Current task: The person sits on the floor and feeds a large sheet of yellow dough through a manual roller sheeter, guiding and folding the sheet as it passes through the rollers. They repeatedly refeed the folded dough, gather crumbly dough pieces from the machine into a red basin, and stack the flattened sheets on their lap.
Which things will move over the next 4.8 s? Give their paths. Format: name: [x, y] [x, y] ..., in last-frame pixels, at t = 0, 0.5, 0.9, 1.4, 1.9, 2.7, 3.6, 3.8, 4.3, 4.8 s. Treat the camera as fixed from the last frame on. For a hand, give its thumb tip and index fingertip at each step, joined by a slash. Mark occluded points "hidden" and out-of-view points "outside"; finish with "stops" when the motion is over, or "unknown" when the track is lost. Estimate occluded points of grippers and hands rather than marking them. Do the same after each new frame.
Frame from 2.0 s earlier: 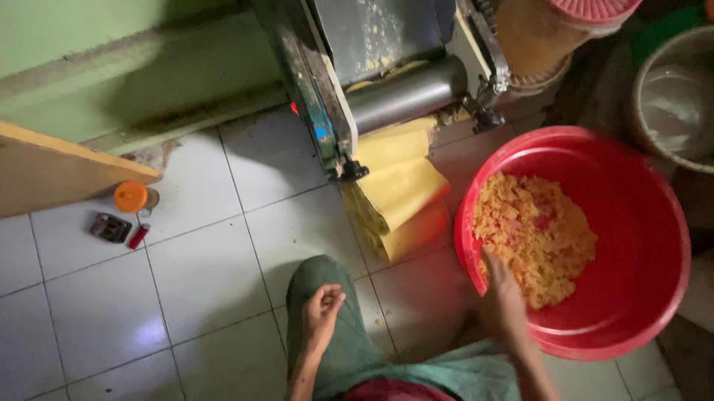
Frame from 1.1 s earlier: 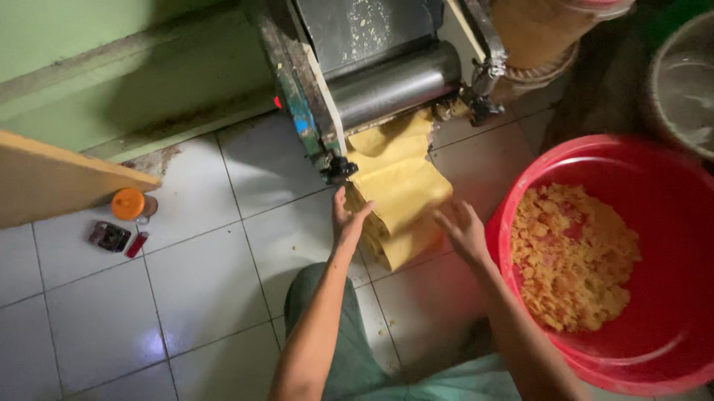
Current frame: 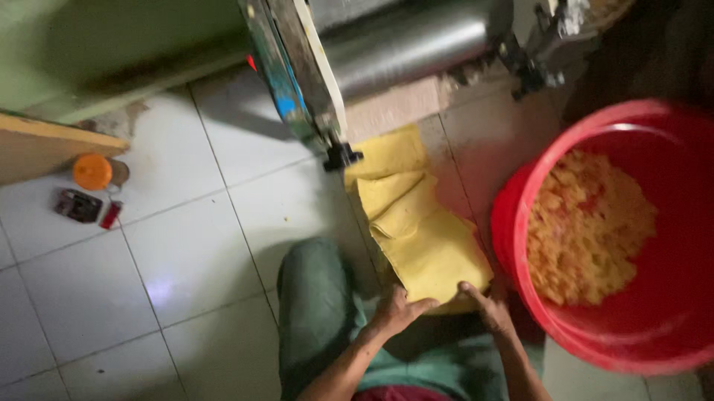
yellow dough sheet: [422, 232] [403, 232] [413, 237] [409, 238] [412, 228] [420, 264] [430, 267] [449, 284] [414, 248] [409, 239]
left hand: [432, 302]/[426, 284] [414, 324]/[407, 308] [421, 276]/[418, 263] [406, 296]/[408, 279] [331, 146]/[333, 144] [396, 275]/[392, 241] [411, 196]/[404, 183] [423, 205]/[416, 189] [372, 229]/[356, 219] [385, 247]/[370, 228]
right hand: [460, 289]/[476, 260] [443, 293]/[448, 270] [432, 242]/[428, 223] [396, 129]/[400, 120] [399, 136]/[398, 121] [428, 268]/[427, 231] [453, 197]/[444, 183] [480, 202]/[467, 180] [419, 230]/[413, 205] [444, 188]/[438, 179]

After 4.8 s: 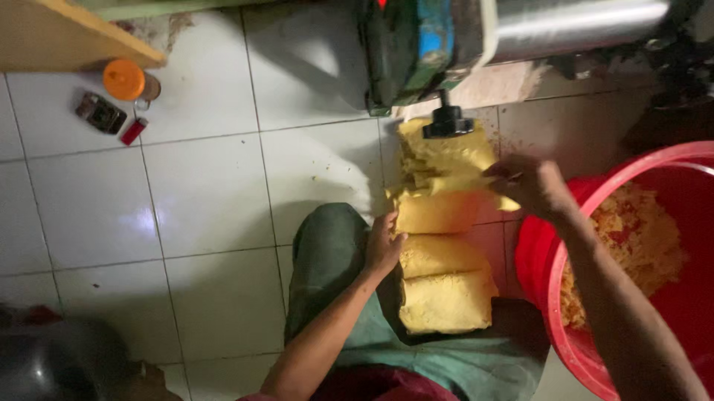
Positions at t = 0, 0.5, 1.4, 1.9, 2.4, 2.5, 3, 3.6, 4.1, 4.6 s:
yellow dough sheet: [444, 228] [445, 232] [445, 248] [450, 267] [486, 260] [499, 275] [446, 257] [473, 261] [452, 244] [435, 230]
left hand: [408, 230]/[397, 207] [400, 159]/[391, 158] [419, 309]/[434, 287] [427, 221]/[430, 193] [504, 200]/[501, 185] [524, 214]/[541, 197] [440, 280]/[440, 268] [486, 190]/[497, 176] [444, 273]/[455, 274] [422, 321]/[429, 312]
right hand: [490, 185]/[486, 173] [451, 257]/[444, 249] [474, 304]/[471, 272] [457, 219]/[457, 191] [552, 203]/[556, 181] [580, 210]/[584, 186] [459, 311]/[473, 283] [473, 224]/[526, 195] [486, 270]/[478, 251] [458, 327]/[453, 310]

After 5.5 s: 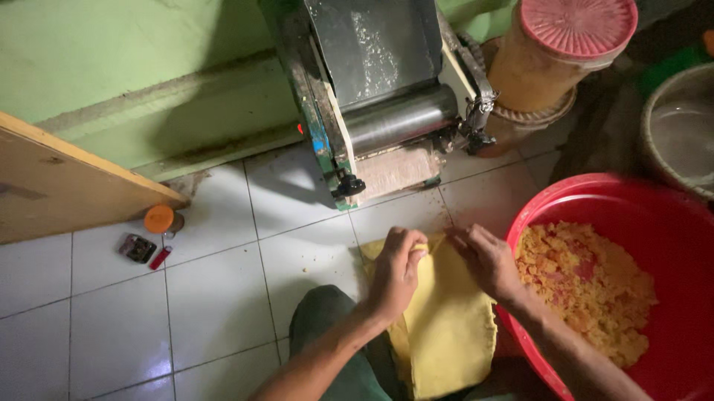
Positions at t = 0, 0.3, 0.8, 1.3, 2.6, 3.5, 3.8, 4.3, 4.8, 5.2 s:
yellow dough sheet: [444, 312] [435, 313] [428, 313] [423, 285] [423, 251] [413, 229] [396, 227] [405, 212] [419, 219] [422, 225]
left hand: [421, 252]/[421, 241] [422, 287]/[413, 259] [421, 295]/[418, 288] [405, 229]/[400, 224] [388, 98]/[391, 84] [374, 276]/[362, 257] [406, 348]/[387, 325] [416, 339]/[412, 321] [402, 322]/[390, 297] [384, 317]/[374, 294]
right hand: [455, 241]/[452, 230] [437, 255]/[433, 244] [488, 381]/[469, 374] [432, 341]/[448, 345] [406, 100]/[410, 78] [495, 254]/[491, 249] [490, 395]/[493, 384] [454, 355]/[485, 334] [456, 355]/[490, 333] [456, 367]/[491, 344]

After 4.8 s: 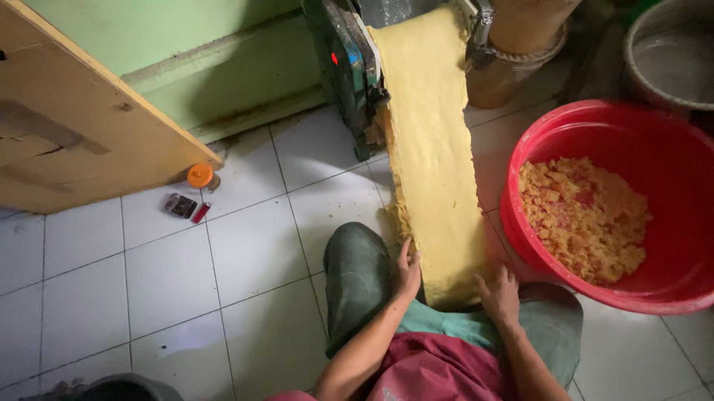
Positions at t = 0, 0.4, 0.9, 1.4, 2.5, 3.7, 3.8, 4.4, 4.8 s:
yellow dough sheet: [433, 162] [432, 167] [425, 203] stops
left hand: [424, 246]/[411, 229] [408, 235]/[398, 219] [301, 206]/[278, 211] [383, 206]/[364, 189] [323, 304]/[289, 275] [307, 291]/[288, 277] [302, 289]/[288, 276] [299, 287]/[287, 270] [312, 263]/[297, 253]
right hand: [473, 272]/[502, 253] [474, 281]/[503, 258] [488, 287]/[512, 275] [497, 293]/[510, 277] [387, 321]/[376, 298] [407, 353]/[415, 321] [425, 352]/[456, 340] [481, 308]/[503, 315] [493, 276]/[498, 276]

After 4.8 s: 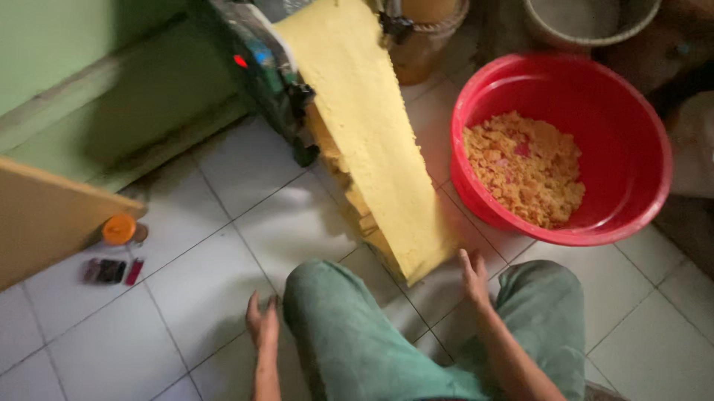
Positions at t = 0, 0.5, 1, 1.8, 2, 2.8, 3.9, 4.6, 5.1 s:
yellow dough sheet: [374, 139] [384, 142] [358, 163] [330, 162] [336, 157] [390, 134] [398, 145] [399, 167] [396, 172]
left hand: [275, 289]/[256, 283] [403, 263]/[386, 250] [422, 283]/[383, 253] [423, 319]/[406, 304] [415, 302]/[389, 285] [410, 260]/[382, 210] [366, 199]/[387, 205] [409, 230]/[412, 227] [389, 233]/[400, 234]
right hand: [462, 246]/[466, 244] [468, 239]/[445, 252] [461, 237]/[434, 243] [444, 258]/[438, 258] [443, 245]/[443, 247] [423, 217]/[434, 190] [436, 224]/[418, 232] [456, 256]/[438, 260] [442, 272]/[449, 281]

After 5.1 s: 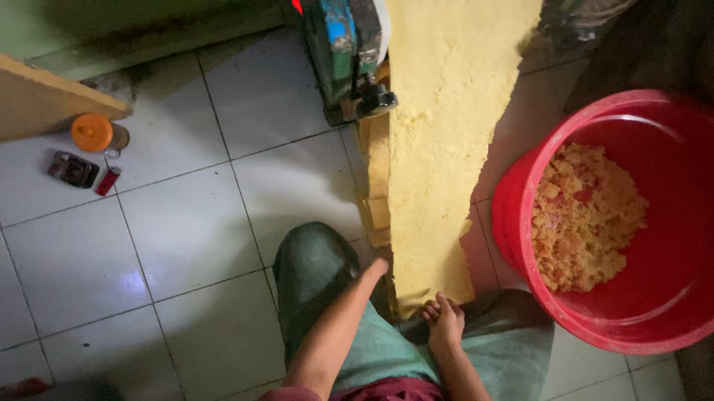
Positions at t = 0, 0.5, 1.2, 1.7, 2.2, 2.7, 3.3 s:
yellow dough sheet: [437, 162] [428, 138] [444, 132] [432, 142] [420, 144] [432, 140] [435, 148]
left hand: [402, 229]/[413, 232] [415, 241]/[437, 245] [439, 221]/[435, 225] [413, 200]/[373, 181] [409, 196]/[398, 166] [427, 185]/[424, 180] [421, 185]/[417, 165]
right hand: [440, 287]/[443, 298] [466, 259]/[452, 256] [469, 224]/[466, 226] [454, 206]/[453, 202] [435, 181]/[450, 140] [444, 186]/[439, 181] [457, 198]/[452, 196]

